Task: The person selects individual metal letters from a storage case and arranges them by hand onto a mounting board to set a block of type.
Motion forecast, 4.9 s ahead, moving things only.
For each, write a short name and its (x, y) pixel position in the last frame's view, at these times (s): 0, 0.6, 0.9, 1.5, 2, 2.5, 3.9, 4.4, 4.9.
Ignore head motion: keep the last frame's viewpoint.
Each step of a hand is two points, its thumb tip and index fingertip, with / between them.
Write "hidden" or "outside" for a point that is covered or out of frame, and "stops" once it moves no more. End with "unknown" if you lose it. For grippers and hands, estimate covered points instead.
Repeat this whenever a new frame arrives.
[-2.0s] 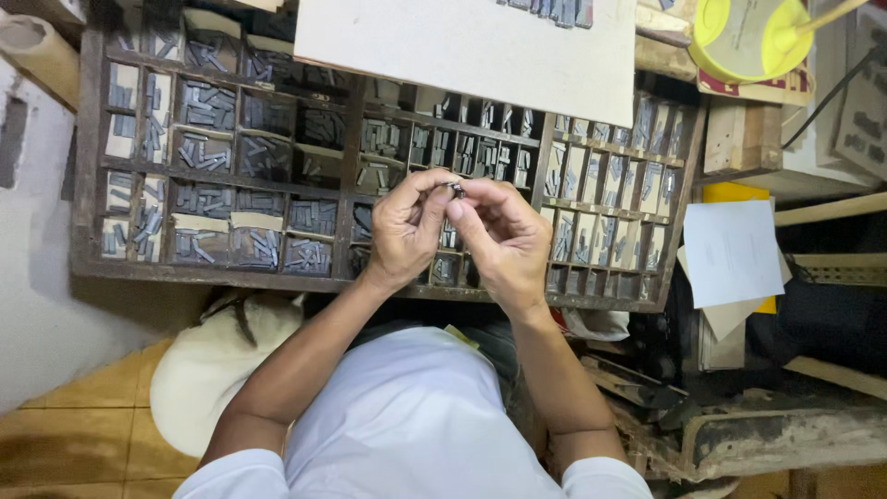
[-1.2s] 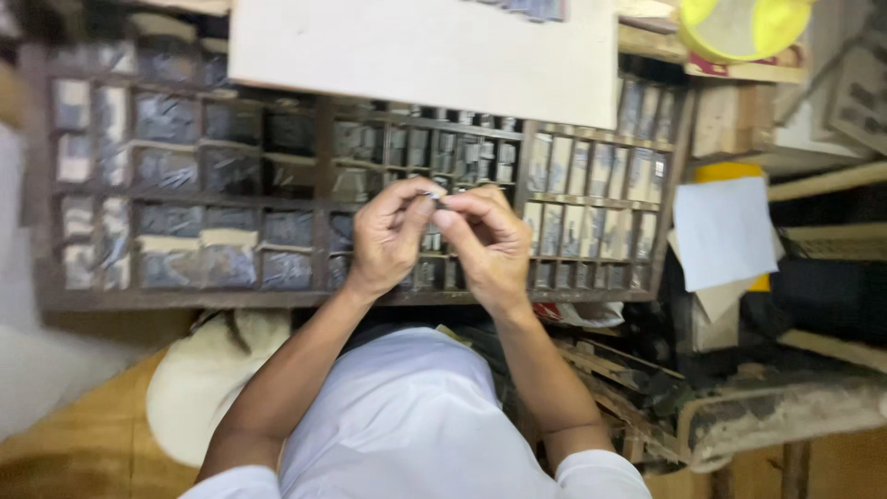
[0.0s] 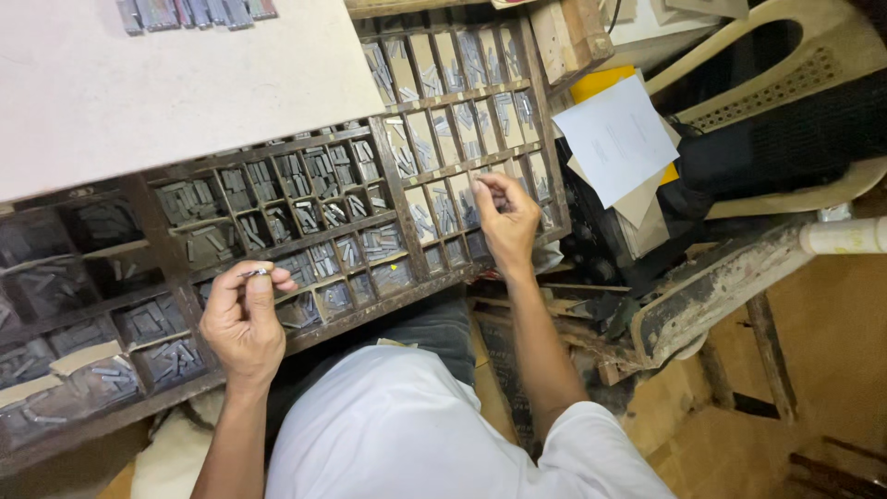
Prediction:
small bunch of metal type: (255, 273) (255, 276) (270, 271) (318, 256) (298, 265) hidden (320, 260) (325, 272) (339, 267)
left hand: (262, 271)/(269, 266) (259, 274)/(265, 270) (268, 268)/(277, 265) (306, 255)/(314, 246) (295, 264)/(304, 258) (350, 290)/(364, 282) (319, 264)/(320, 252) (320, 272)/(323, 258) (338, 273)/(339, 258)
right hand: (476, 185)/(479, 179) (489, 197)/(496, 197) (489, 145)/(492, 140) (322, 265)/(321, 247) (391, 242)/(387, 224) (367, 256)/(367, 246) (421, 186)/(415, 171) (330, 273)/(324, 265) (344, 271)/(344, 269)

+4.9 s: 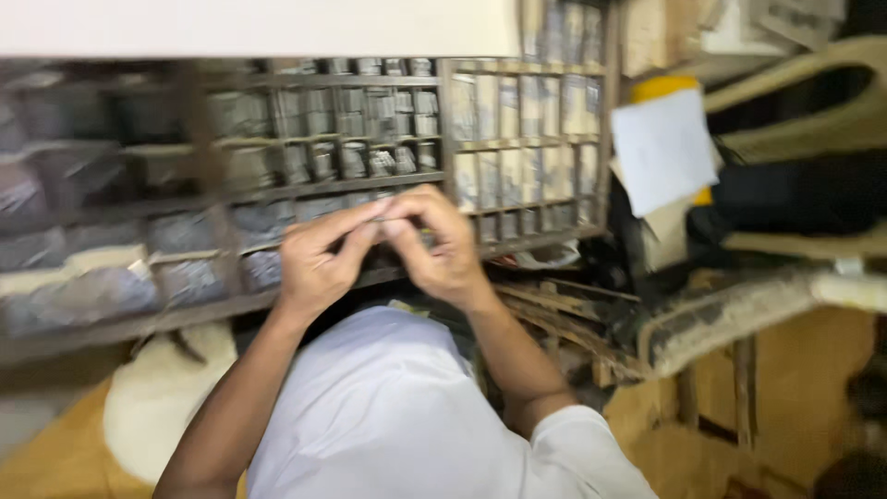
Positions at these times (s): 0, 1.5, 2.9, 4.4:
small bunch of metal type: (381, 215) (400, 218) (400, 222) (386, 216)
left hand: (378, 221)/(382, 206) (393, 217)/(407, 209) (391, 224)/(407, 215) (387, 212)/(397, 205)
right hand: (389, 219)/(388, 217) (406, 215)/(404, 208) (406, 222)/(409, 218) (442, 178)/(440, 177)

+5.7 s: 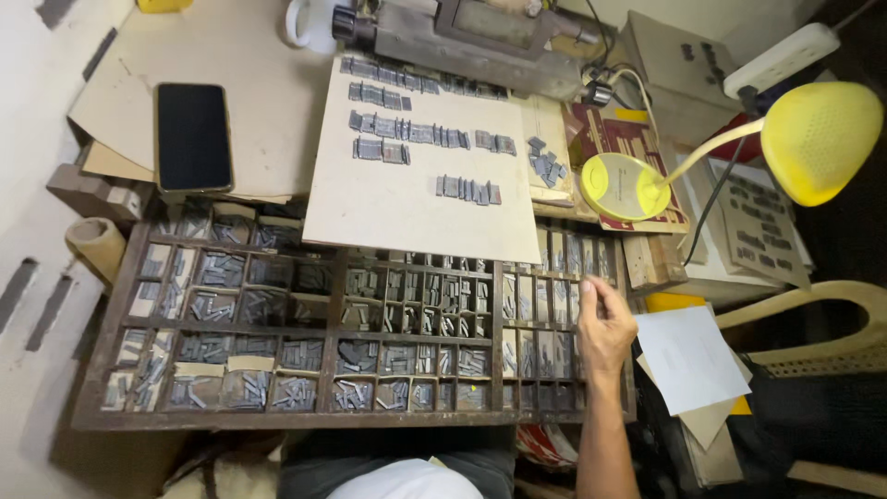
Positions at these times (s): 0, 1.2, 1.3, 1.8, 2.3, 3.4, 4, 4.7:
left hand: (343, 498)/outside (372, 392)/(370, 383) (371, 392)/(371, 382) (374, 387)/(371, 383) (376, 381)/(374, 380) (335, 342)/(332, 337) (324, 103)/(343, 112) (363, 104)/(366, 81)
right hand: (586, 289)/(587, 278) (478, 157)/(462, 107) (474, 155)/(462, 106) (576, 154)/(570, 146) (531, 163)/(527, 142) (560, 153)/(557, 146) (426, 120)/(414, 98) (455, 106)/(445, 85)

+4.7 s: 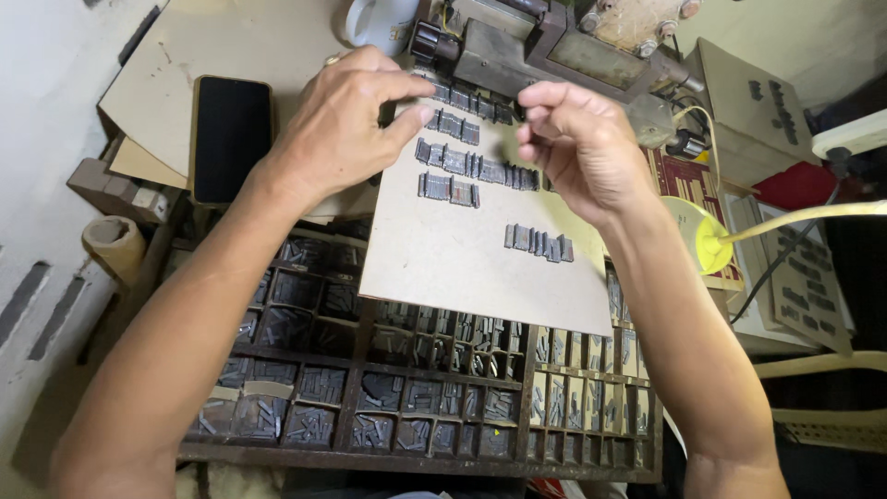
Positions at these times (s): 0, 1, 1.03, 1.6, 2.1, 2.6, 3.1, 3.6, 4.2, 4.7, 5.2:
left hand: (427, 114)/(432, 86) (469, 94)/(489, 96) (479, 103)/(499, 106) (605, 157)/(599, 163) (400, 110)/(416, 107) (436, 115)/(454, 116) (436, 116)/(453, 117) (432, 118)/(448, 117) (424, 113)/(438, 99) (425, 121)/(442, 110) (421, 131)/(436, 113)
right hand: (533, 129)/(527, 105) (665, 188)/(650, 181) (658, 185)/(641, 179) (650, 198)/(632, 183) (524, 142)/(508, 146) (496, 134)/(483, 118) (482, 142)/(479, 130) (481, 141)/(485, 132) (507, 142)/(509, 143) (545, 131)/(537, 137) (508, 144)/(501, 140)

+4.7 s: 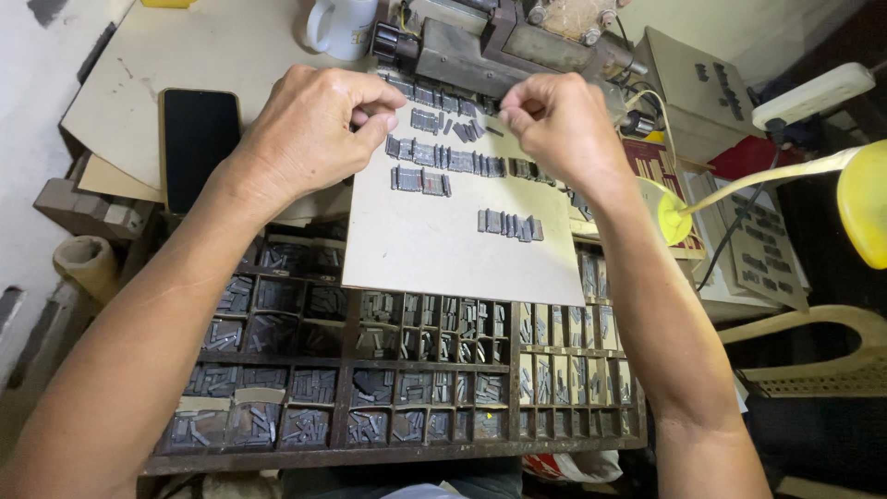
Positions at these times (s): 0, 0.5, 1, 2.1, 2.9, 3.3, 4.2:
dark wooden type case: (377, 341) (377, 341) (377, 341) (403, 353) (601, 279) stops
light brown wooden type case: hidden hidden hidden hidden hidden (431, 324) (408, 350)
beige cardboard strip: hidden hidden hidden hidden (608, 306) (608, 306) (585, 369)
left hand: (390, 116)/(406, 105) (387, 126)/(400, 108) (223, 250)/(219, 225) (148, 455)/(143, 411) (145, 249)/(144, 221) (244, 263)/(225, 262) (232, 433)/(199, 449)
right hand: (505, 119)/(498, 125) (472, 134)/(465, 131) (471, 131)/(468, 125) (579, 435)/(565, 425) (569, 282)/(572, 309) (586, 317)/(564, 320) (583, 431)/(576, 424)

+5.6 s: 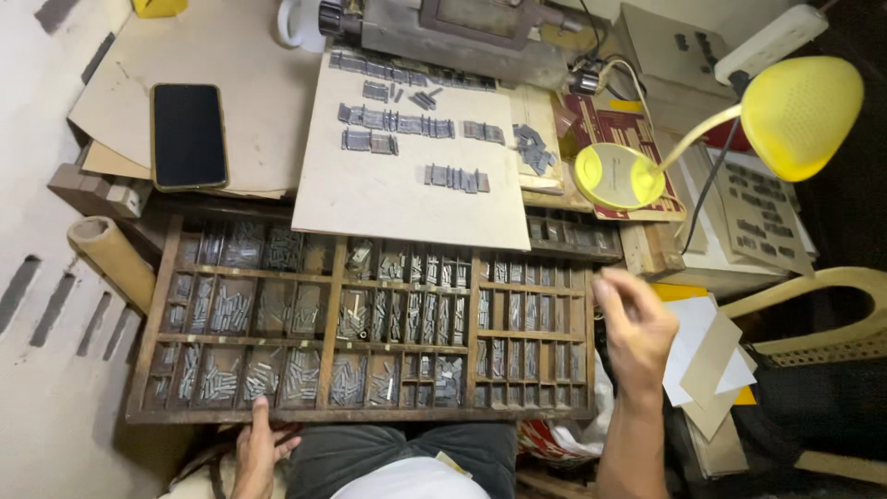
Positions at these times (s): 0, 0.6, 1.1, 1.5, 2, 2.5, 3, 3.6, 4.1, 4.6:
light brown wooden type case: (367, 319) (350, 309) stops
short row of metal type pieces: (424, 100) (423, 100) (425, 97) (429, 93) (393, 95) (347, 96) (347, 95) (366, 92) (388, 89) hidden
left hand: (257, 397)/(275, 421) (286, 426)/(283, 441) (292, 396)/(285, 370) (321, 317)/(319, 275) (393, 69)/(388, 79) (345, 108)/(323, 104) (337, 109)/(329, 99) (355, 98)/(352, 94) (382, 93)/(373, 99) (387, 58)/(388, 83)
right hand: (599, 287)/(600, 272) (415, 107)/(425, 100) (430, 106)/(422, 98) (439, 104)/(428, 101) (393, 95)/(389, 17) (424, 99)/(423, 103) (422, 109)/(417, 98) (421, 109)/(419, 88) (430, 106)/(415, 96) (416, 90)/(399, 26)

